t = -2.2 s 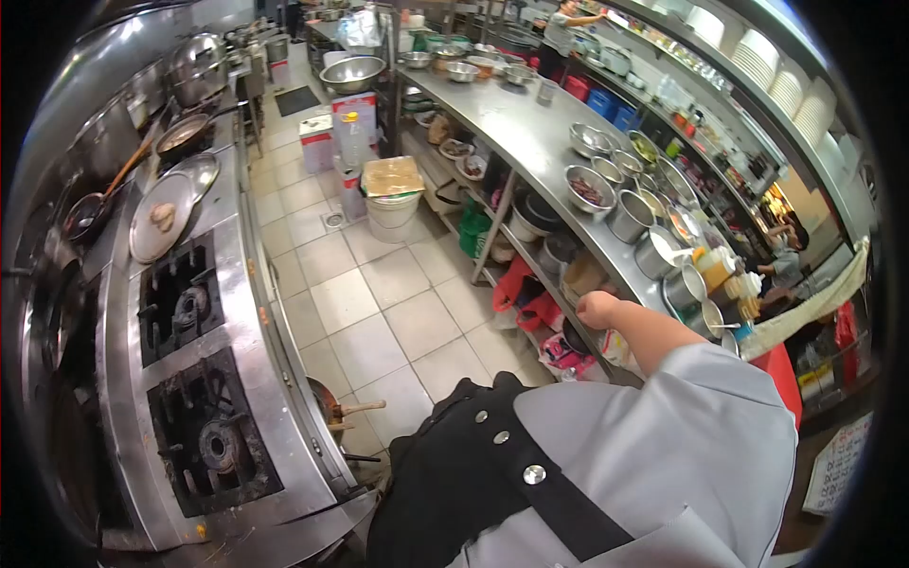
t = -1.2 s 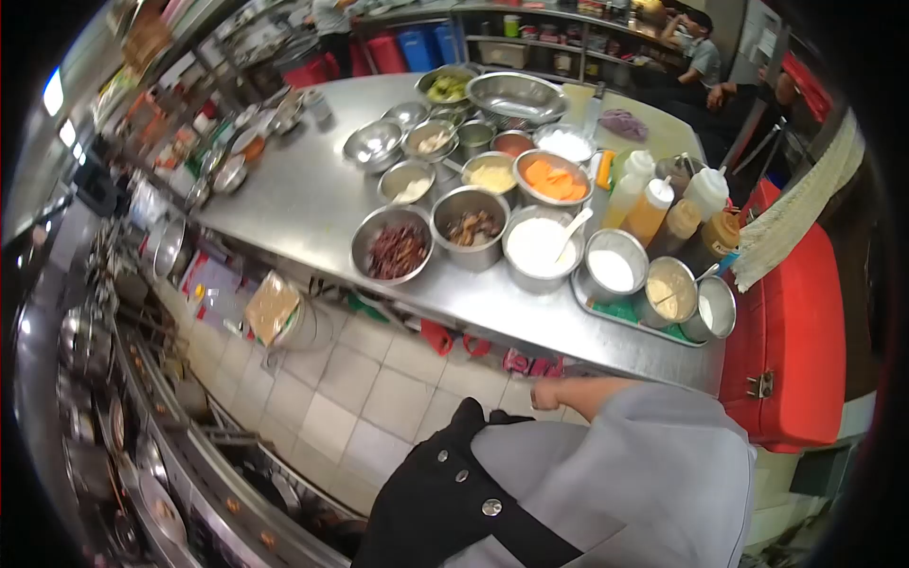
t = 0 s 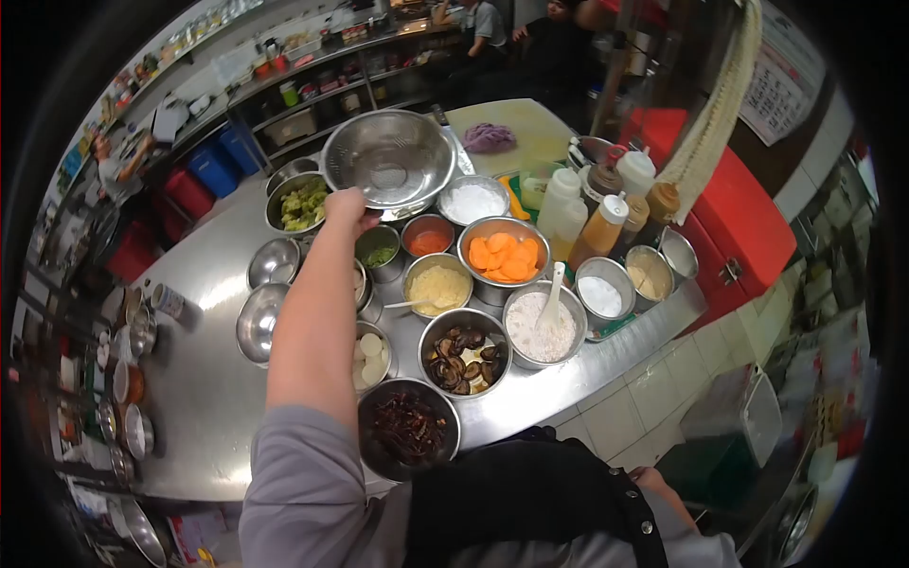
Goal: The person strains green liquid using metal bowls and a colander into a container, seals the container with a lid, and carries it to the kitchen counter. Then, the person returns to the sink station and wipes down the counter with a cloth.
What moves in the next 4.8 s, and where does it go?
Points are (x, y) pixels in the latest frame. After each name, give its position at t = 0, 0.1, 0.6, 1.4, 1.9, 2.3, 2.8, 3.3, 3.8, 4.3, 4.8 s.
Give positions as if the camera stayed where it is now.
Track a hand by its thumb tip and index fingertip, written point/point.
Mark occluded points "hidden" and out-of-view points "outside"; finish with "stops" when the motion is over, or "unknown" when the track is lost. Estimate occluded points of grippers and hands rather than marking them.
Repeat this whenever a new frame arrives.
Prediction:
perforated steel colander: (389, 159) (387, 140) (603, 127) (809, 318) (848, 383) hidden hidden hidden hidden hidden hidden
left hand: (357, 191)/(363, 193) (350, 177)/(353, 184) (628, 210)/(593, 194) (815, 330)/(809, 332) (852, 361)/(846, 359) unknown
right hand: (630, 479)/(629, 480) (629, 483)/(629, 486) (669, 476)/(667, 470) (790, 519)/(789, 518) unknown

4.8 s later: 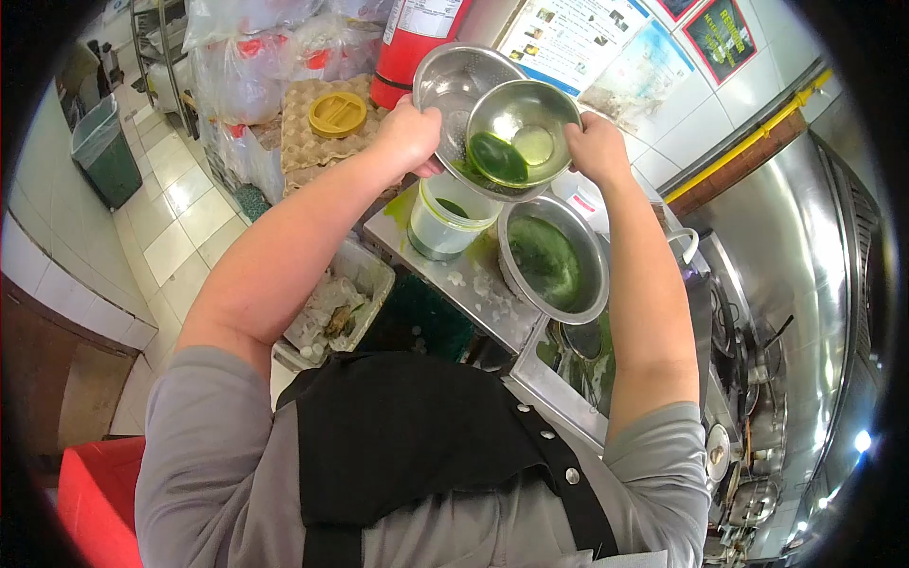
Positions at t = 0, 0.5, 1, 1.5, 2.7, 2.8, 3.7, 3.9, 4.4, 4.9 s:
perforated steel colander: (454, 106) (455, 108) (457, 109) (454, 111) (489, 124) stops
small steel bowl: (524, 133) (523, 131) (523, 125) (518, 117) (583, 239) (577, 240) (568, 240) (585, 234) (634, 183) (579, 135)
left hand: (434, 113)/(423, 110) (439, 114)/(430, 109) (440, 114)/(430, 109) (436, 114)/(428, 111) (436, 114)/(435, 110) (436, 114)/(436, 111) (430, 111)/(433, 110) (428, 111)/(431, 110) (432, 115)/(436, 115) (432, 119)/(438, 124)
right hand: (573, 126)/(574, 138) (570, 124)/(574, 131) (571, 117)/(576, 125) (566, 114)/(575, 123) (610, 239)/(612, 240) (603, 241)/(605, 243) (599, 255)/(594, 256) (616, 251)/(611, 252) (665, 205)/(658, 209) (623, 149)/(617, 153)

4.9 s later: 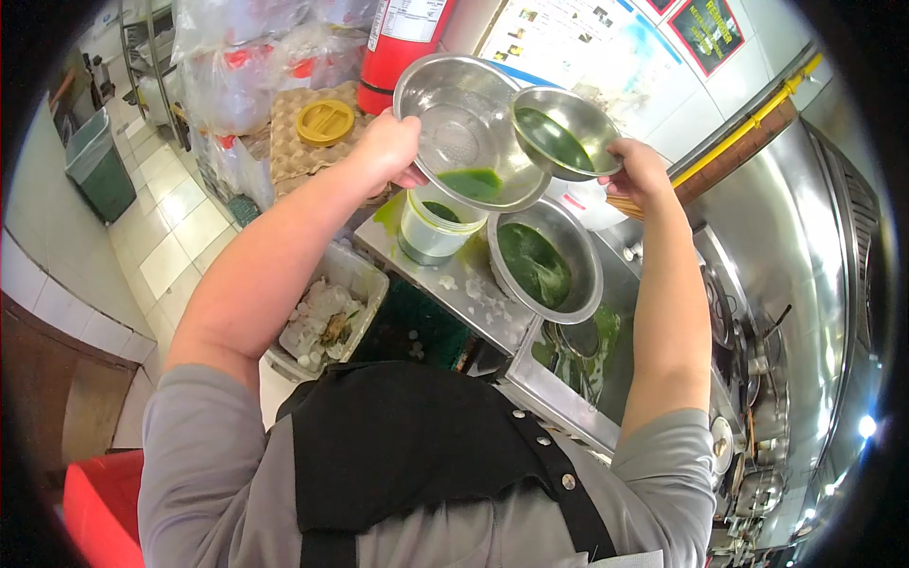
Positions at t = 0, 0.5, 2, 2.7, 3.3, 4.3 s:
small steel bowl: (565, 133) (534, 132) (540, 129) stops
right hand: (610, 146)/(604, 150) (584, 135)/(578, 139) (589, 133)/(583, 137) (591, 127)/(587, 134) stops

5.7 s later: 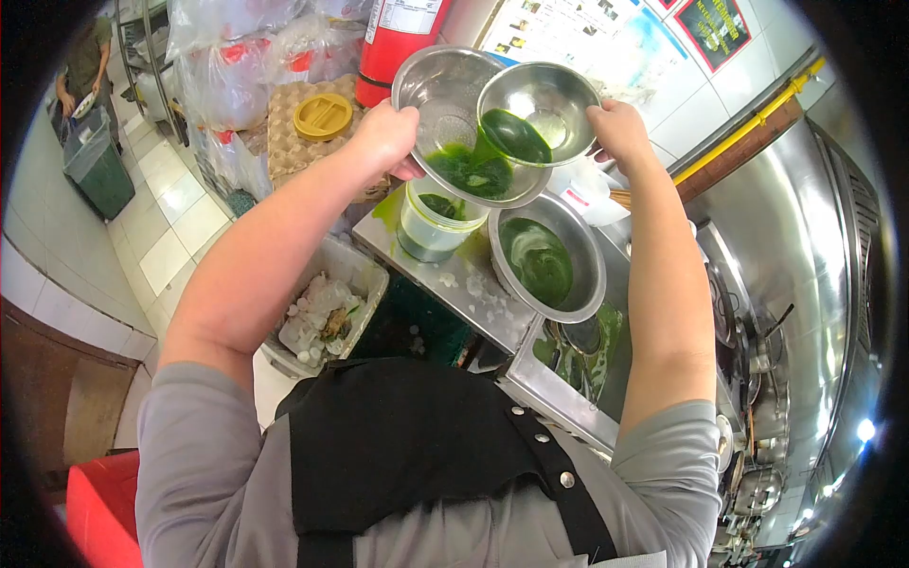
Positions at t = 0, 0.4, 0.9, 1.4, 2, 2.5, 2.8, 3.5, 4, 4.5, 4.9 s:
perforated steel colander: (457, 125) (457, 124) (456, 125) (452, 124) (450, 123) (446, 126) (468, 123) (479, 127) stops
small steel bowl: (538, 115) (538, 115) (534, 112) (529, 112) (524, 105) (515, 106) (585, 107) (570, 226) (540, 238) (577, 213) (603, 141)
right hand: (593, 113)/(586, 123) (592, 110)/(588, 123) (589, 106)/(586, 119) (584, 103)/(583, 116) (579, 97)/(585, 106) (571, 102)/(578, 109) (636, 116)/(643, 129) (596, 229)/(601, 230) (571, 248)/(567, 252) (610, 230)/(603, 232) (638, 163)/(631, 167)

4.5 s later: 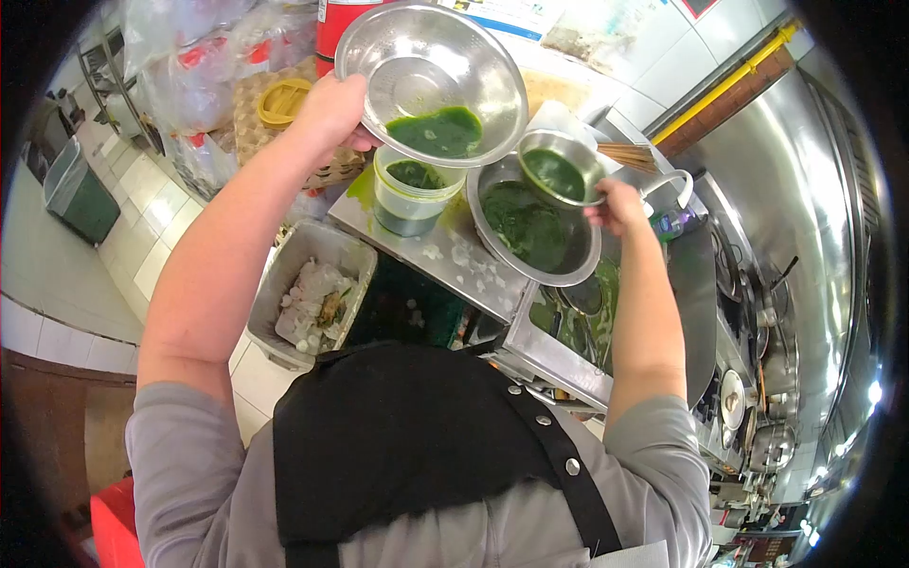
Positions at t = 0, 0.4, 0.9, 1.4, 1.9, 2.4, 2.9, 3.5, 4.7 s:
perforated steel colander: (432, 84) (433, 82) (420, 87) (400, 86) (403, 83) (410, 83) (411, 81) stops
small steel bowl: (562, 169) (581, 90) (505, 59) (483, 62) (488, 60) (495, 57) (496, 55) (499, 50) (500, 45)
left hand: (367, 84)/(378, 98) (369, 81)/(380, 94) (361, 85)/(373, 86) (358, 83)/(371, 86) (358, 80)/(373, 82) (364, 78)/(376, 85) (362, 77)/(375, 81) stops
right hand: (600, 185)/(593, 187) (623, 111)/(616, 115) (563, 64)/(558, 69) (543, 58)/(538, 65) (548, 53)/(545, 62) (553, 51)/(550, 61) (558, 50)/(553, 61) (561, 46)/(556, 58) (561, 44)/(557, 54)

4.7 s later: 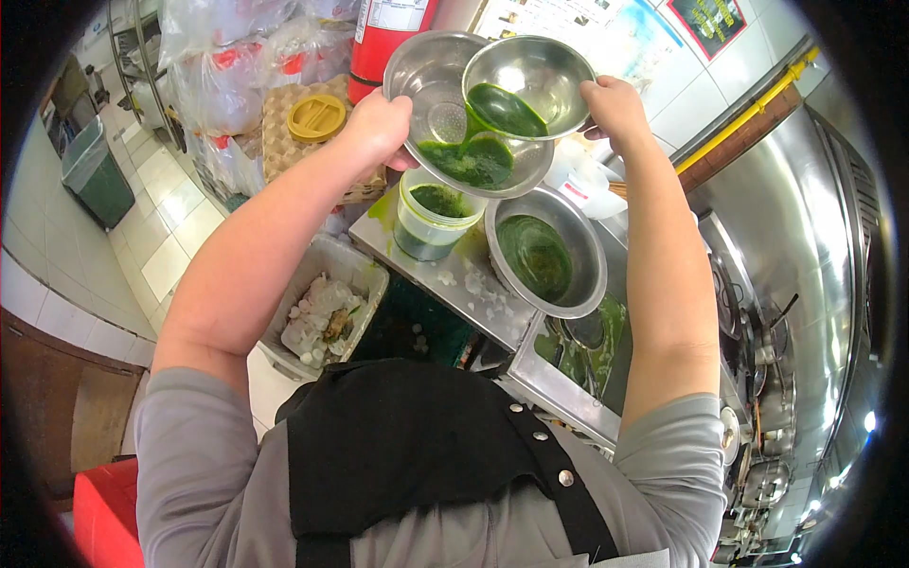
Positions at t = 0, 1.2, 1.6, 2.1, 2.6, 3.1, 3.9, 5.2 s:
small steel bowl: (528, 87) (530, 83) (530, 80) (527, 79) (523, 81) (518, 83) (589, 114) (541, 245)
right hand: (584, 89)/(580, 98) (588, 82)/(584, 95) (586, 81)/(583, 94) (583, 77)/(581, 90) (579, 77)/(582, 90) (574, 76)/(579, 87) (642, 122)/(649, 134) (474, 168)/(463, 170)

